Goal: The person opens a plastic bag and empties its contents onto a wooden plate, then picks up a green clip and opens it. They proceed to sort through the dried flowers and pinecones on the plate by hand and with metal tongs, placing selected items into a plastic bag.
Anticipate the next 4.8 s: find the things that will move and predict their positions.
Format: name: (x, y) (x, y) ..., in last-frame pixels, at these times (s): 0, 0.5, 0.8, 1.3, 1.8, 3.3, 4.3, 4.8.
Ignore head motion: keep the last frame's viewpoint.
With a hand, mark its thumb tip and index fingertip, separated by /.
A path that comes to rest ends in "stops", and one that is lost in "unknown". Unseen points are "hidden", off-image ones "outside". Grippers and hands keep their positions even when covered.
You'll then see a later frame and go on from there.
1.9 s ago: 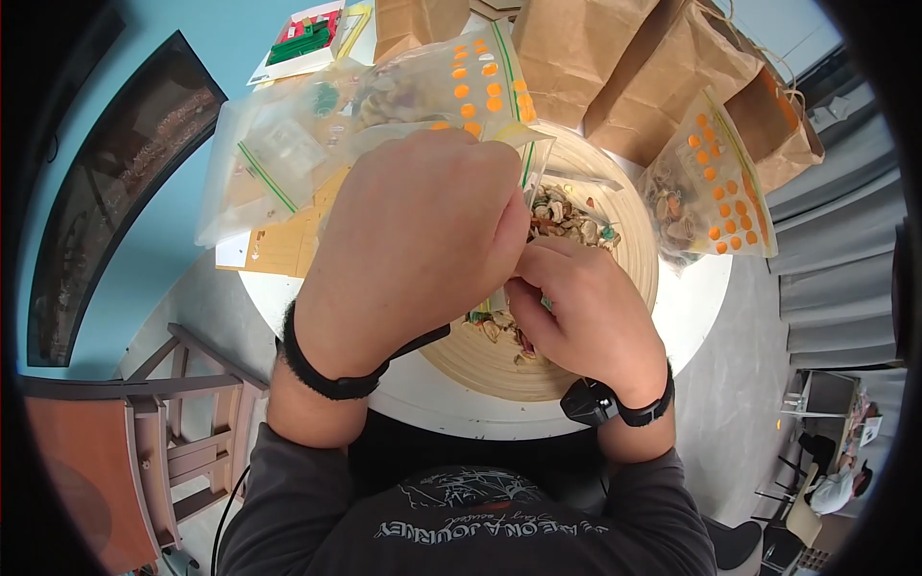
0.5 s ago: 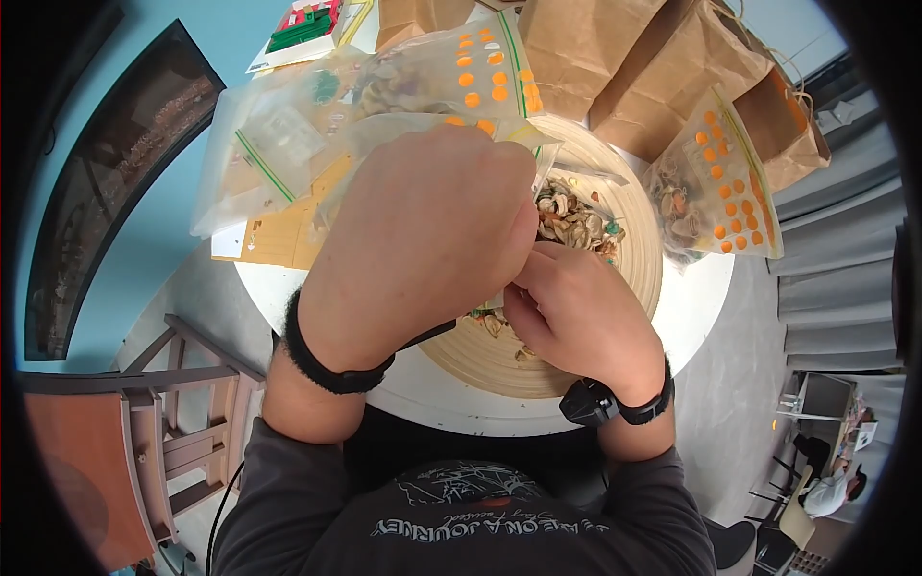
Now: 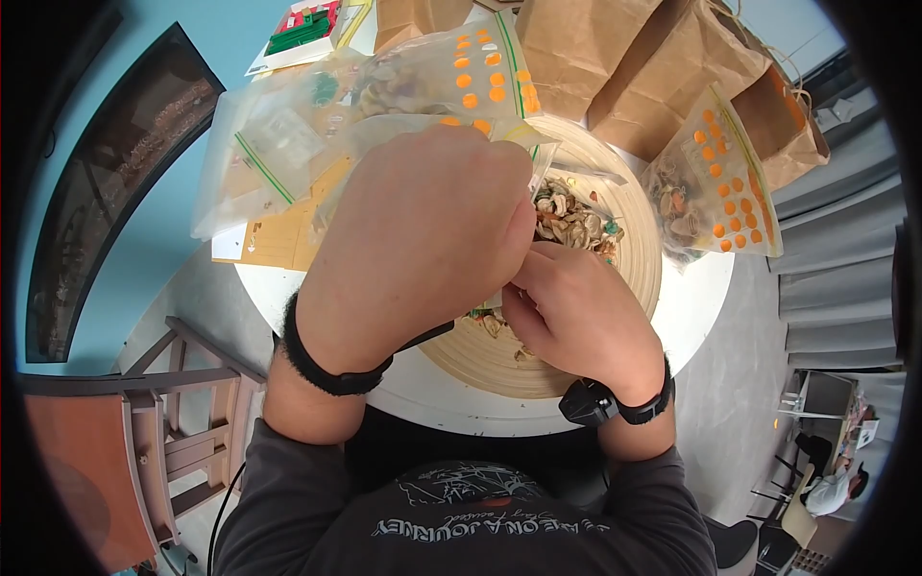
left hand: (513, 188)/(476, 202) (511, 189)/(475, 201) (511, 194)/(478, 205) (514, 209)/(485, 215) (516, 206)/(485, 212) (514, 203)/(483, 209) (517, 210)/(485, 214) (518, 212)/(487, 215)

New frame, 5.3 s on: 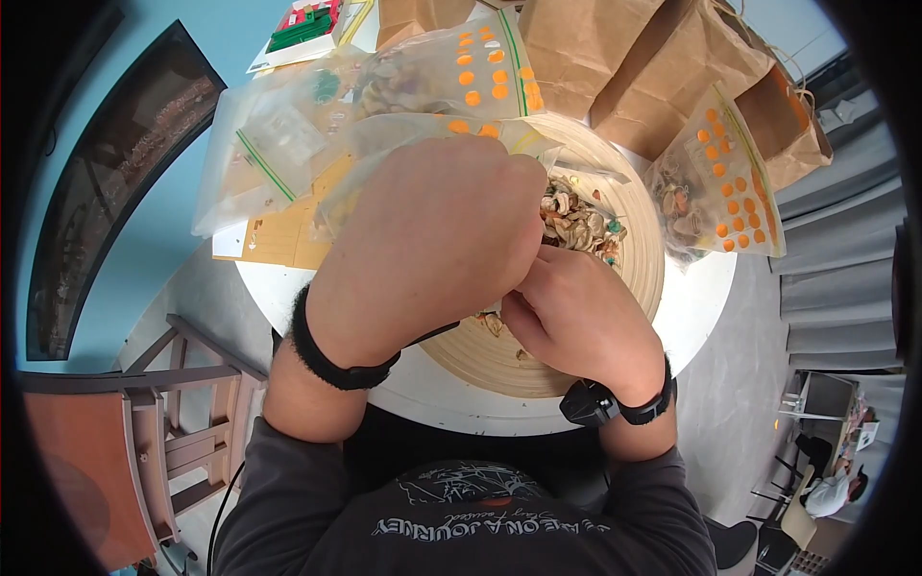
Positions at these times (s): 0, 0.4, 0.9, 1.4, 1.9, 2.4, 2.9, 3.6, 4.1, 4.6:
clear zip bag with green seal: (467, 180) (470, 182) (467, 181) (467, 177) (466, 174) (457, 174) (428, 178) (381, 185) (368, 187) (363, 184)
yellow dried flower piece: hidden hidden hidden hidden hidden (526, 244) (523, 237) (685, 202) hidden hidden
left hand: (520, 208)/(490, 214) (520, 215)/(491, 220) (517, 212)/(487, 215) (515, 205)/(486, 208) (503, 193)/(478, 198) (490, 188)/(471, 192) (440, 188)/(422, 186) (402, 191)/(377, 197) (382, 189)/(359, 198) (379, 180)/(356, 194)
right hand: (508, 298)/(516, 289) (511, 305)/(510, 291) (513, 302)/(509, 284) (523, 272)/(527, 246) (546, 258)/(547, 249) (609, 235)/(613, 219) (530, 249)/(535, 221) (628, 237)/(655, 185) (587, 231)/(598, 204) (566, 232)/(571, 213)

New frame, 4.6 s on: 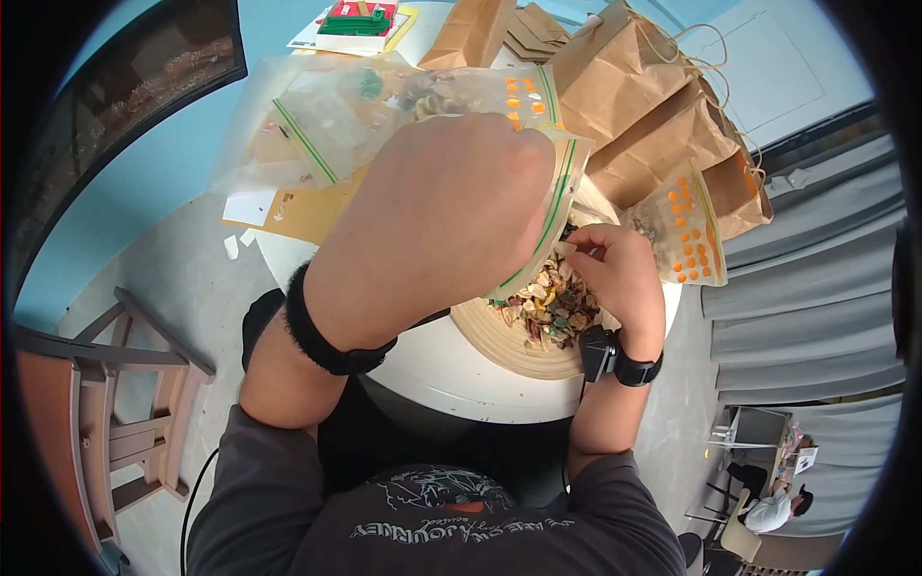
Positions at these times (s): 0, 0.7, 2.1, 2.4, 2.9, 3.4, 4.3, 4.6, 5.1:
clear zip bag with green seal: (504, 183) (518, 183) (493, 186) (470, 156) (476, 147) (480, 162) stops
left hand: (518, 184)/(497, 188) (528, 190)/(514, 187) (500, 210)/(492, 202) (465, 166)/(452, 167) (489, 166)/(469, 167) (512, 188)/(493, 183) (516, 189)/(499, 184) (516, 193)/(499, 188) (526, 191)/(507, 187)
right hand: (572, 253)/(575, 240) (607, 237)/(616, 208) (608, 202)/(612, 179) (572, 221)/(579, 195) (526, 248)/(527, 225) (601, 187)/(613, 168) (530, 259)/(530, 238) (548, 254)/(547, 238) (587, 180)/(593, 142)

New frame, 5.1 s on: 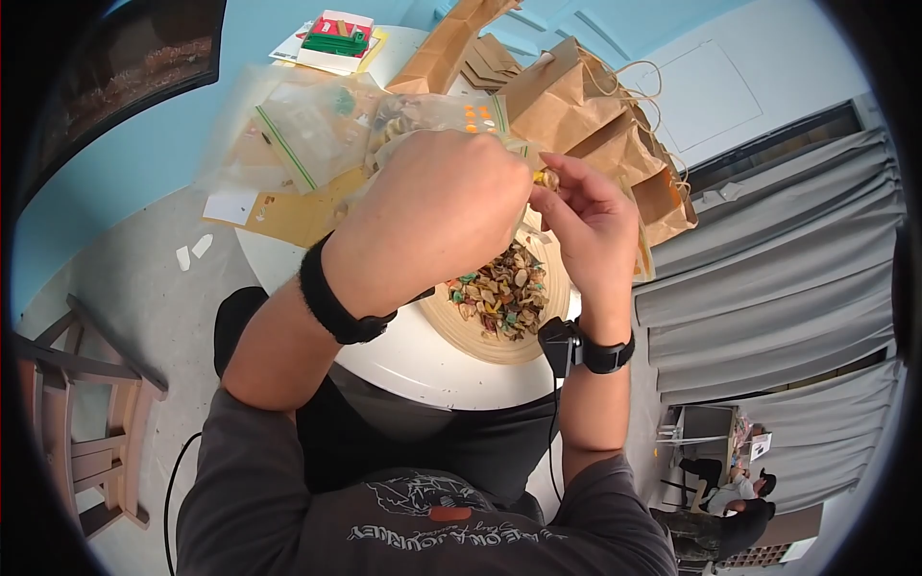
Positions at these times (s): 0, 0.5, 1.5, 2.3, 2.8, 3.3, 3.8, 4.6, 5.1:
bright yellow dried petal: hidden hidden hidden hidden hidden (504, 265) (504, 265) (547, 184) hidden
left hand: (494, 197)/(479, 194) (479, 183)/(463, 180) (494, 203)/(478, 198) stops
right hand: (537, 191)/(543, 162) (532, 225)/(541, 208) (537, 248)/(539, 232) (492, 288)/(489, 265) (490, 288)/(498, 268) (551, 235)/(550, 229) (567, 195)/(567, 179) (548, 205)/(553, 182) (481, 258)/(488, 244)

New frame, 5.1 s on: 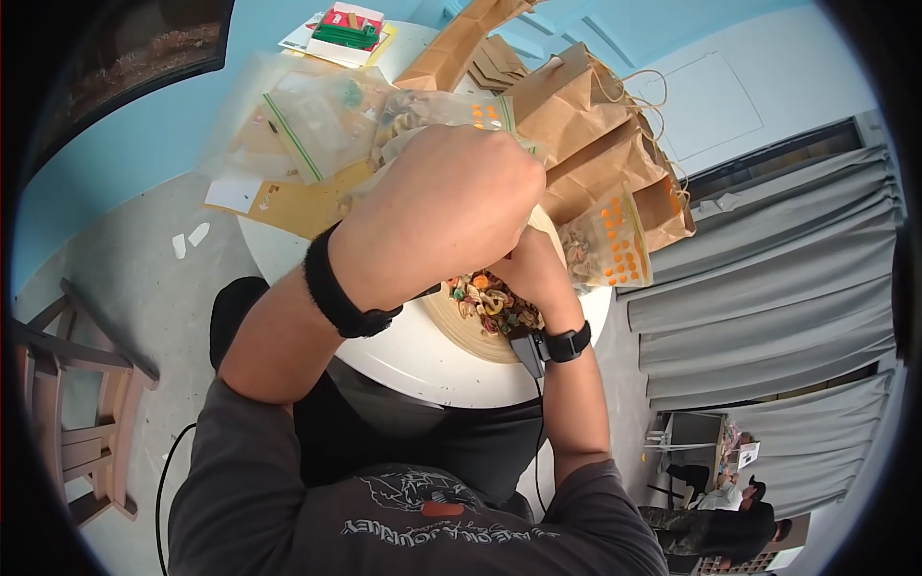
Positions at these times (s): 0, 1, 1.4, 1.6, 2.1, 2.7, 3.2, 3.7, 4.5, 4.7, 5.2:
small yellow dried petal: hidden (518, 279) (518, 279) (518, 279) (518, 279) hidden hidden hidden (543, 238) (560, 195) hidden
right hand: (483, 257)/(490, 243) (541, 193)/(539, 176) (533, 189)/(532, 175) (529, 199)/(532, 186) (522, 270)/(533, 252) (516, 280)/(516, 272) (572, 203)/(569, 194) (512, 277)/(511, 261) (545, 247)/(549, 236) (557, 213)/(560, 193) (517, 250)/(520, 235)

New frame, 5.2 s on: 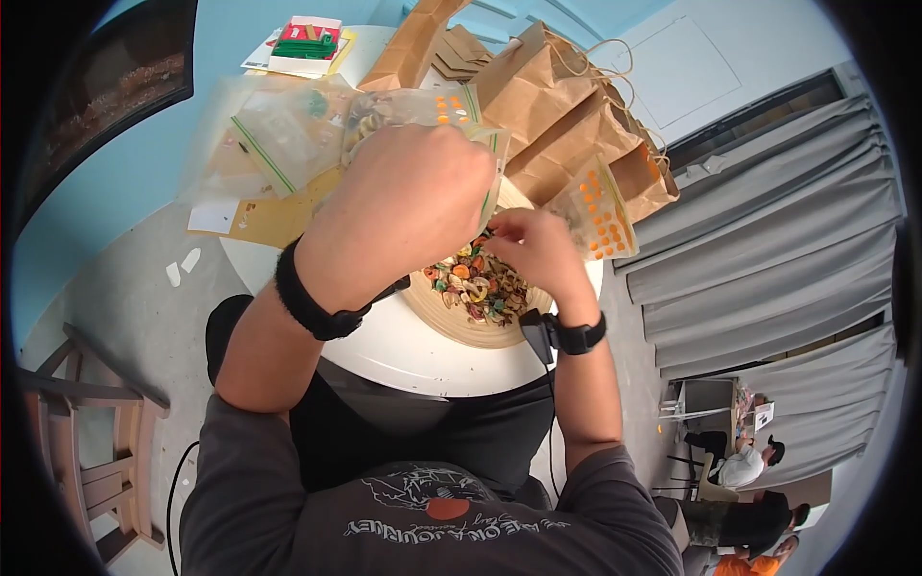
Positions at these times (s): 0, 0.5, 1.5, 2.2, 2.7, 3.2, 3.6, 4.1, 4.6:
clear zip bag with green seal: (438, 167) (451, 173) (456, 178) (455, 178) (458, 181) (457, 181) (456, 178) stops
round orange dried flower piece: (461, 271) hidden hidden hidden hidden hidden (527, 212) hidden hidden
left hand: (460, 189)/(442, 186) (464, 192)/(447, 189) (468, 192)/(454, 191) (470, 187)/(454, 184) (477, 193)/(459, 190) (480, 194)/(462, 191) (466, 188)/(455, 187) (458, 182)/(444, 181) (465, 185)/(448, 185)
right hand: (493, 235)/(495, 219) (472, 252)/(469, 246) (489, 244)/(493, 234) (499, 229)/(507, 214) (473, 278)/(470, 266) (478, 280)/(471, 269) (524, 221)/(525, 210) (505, 252)/(511, 235) (487, 296)/(484, 286)

